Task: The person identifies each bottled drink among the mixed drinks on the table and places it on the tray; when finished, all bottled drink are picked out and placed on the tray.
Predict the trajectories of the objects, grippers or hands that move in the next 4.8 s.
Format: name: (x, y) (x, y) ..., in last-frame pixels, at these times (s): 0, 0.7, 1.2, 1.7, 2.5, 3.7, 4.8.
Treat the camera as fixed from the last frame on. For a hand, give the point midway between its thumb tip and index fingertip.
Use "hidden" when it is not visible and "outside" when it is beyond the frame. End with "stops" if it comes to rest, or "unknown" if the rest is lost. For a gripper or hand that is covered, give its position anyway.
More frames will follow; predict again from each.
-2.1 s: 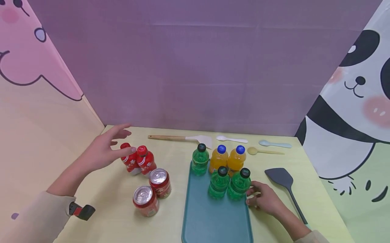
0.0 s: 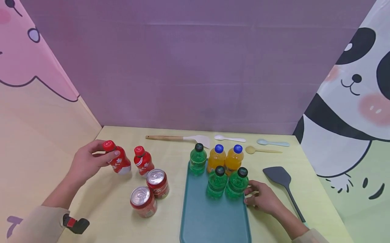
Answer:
small red bottle with red cap: (118, 158) (124, 153) (165, 163) (189, 178) (195, 183) stops
left hand: (111, 147) (118, 142) (162, 153) (187, 169) (193, 174) (148, 143) (141, 154)

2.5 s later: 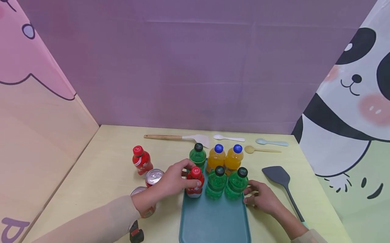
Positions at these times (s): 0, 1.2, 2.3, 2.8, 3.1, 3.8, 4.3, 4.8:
small red bottle with red cap: (142, 161) (142, 161) (142, 161) (138, 160) (133, 158) (141, 158) (184, 185) (213, 207)
left hand: (192, 174) (147, 143) (139, 154) (134, 153) (128, 150) (137, 151) (182, 177) (212, 200)

